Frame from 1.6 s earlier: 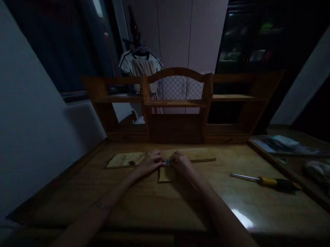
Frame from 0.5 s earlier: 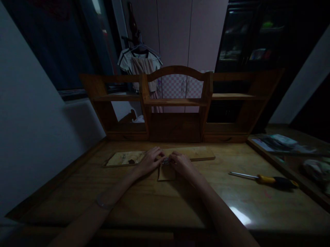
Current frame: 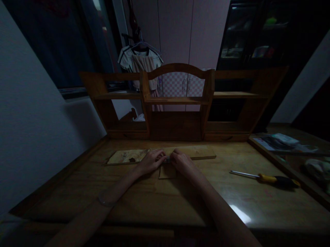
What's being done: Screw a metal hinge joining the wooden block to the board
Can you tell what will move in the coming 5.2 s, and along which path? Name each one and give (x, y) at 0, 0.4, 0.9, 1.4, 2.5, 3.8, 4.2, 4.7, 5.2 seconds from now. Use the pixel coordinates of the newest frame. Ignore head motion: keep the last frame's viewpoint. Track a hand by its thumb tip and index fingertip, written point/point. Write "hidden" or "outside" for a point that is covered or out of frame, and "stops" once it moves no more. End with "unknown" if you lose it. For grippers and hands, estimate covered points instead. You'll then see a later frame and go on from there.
left hand: (167, 157)/(166, 158) (167, 156)/(166, 158) (167, 157)/(166, 158) (168, 158)/(167, 159) (168, 158)/(166, 159) (166, 155)/(165, 153) (166, 155)/(167, 152) (165, 154)/(168, 147) (165, 155)/(169, 150)
right hand: (173, 160)/(171, 160) (173, 159)/(172, 160) (172, 157)/(172, 157) (174, 158)/(172, 158) (172, 156)/(173, 157) (170, 153)/(170, 151) (169, 154)/(170, 152) stops

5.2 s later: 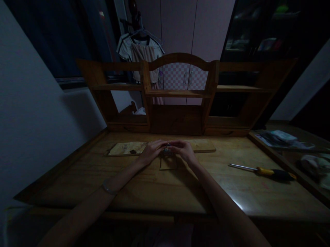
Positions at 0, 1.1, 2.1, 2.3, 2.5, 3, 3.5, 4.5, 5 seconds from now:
left hand: (166, 148)/(169, 143) (166, 148)/(168, 144) (167, 148)/(169, 144) (167, 147)/(169, 144) (167, 147)/(169, 145) (167, 147)/(170, 144) (167, 147)/(169, 145) (120, 138)/(120, 138) (94, 161)/(90, 161)

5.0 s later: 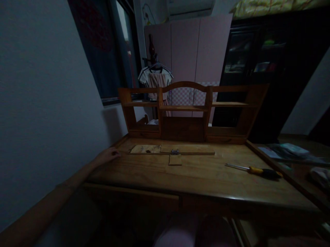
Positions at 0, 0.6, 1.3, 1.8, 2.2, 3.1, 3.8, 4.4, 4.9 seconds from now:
yellow and black screwdriver: (255, 170) (255, 170) (253, 170) (253, 170) (254, 171) hidden (170, 129) stops
left hand: (122, 155)/(118, 155) (148, 142)/(148, 143) (173, 151)/(173, 152) (175, 151)/(173, 150) (177, 146)/(175, 148) (173, 152)/(173, 151) stops

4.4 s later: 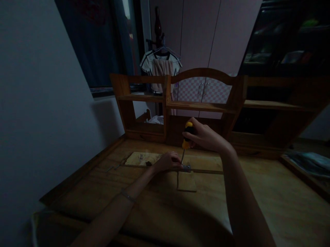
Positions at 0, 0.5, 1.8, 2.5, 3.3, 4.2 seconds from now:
right hand: (185, 134)/(189, 131) (183, 134)/(188, 131) (183, 131)/(184, 127) stops

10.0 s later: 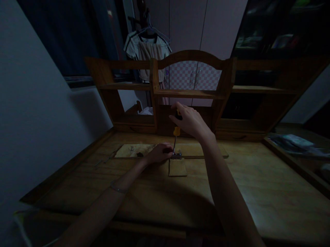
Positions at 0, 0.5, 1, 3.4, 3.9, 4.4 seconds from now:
yellow and black screwdriver: (177, 130) (177, 130) (176, 128) (203, 114) (205, 114) (209, 116)
small metal hinge: (176, 156) (176, 156) (176, 155) (185, 161) stops
right hand: (174, 116)/(173, 110) (174, 118)/(172, 111) (174, 117)/(170, 107) (206, 99)/(206, 81) (208, 100)/(209, 81) (212, 101)/(211, 88)

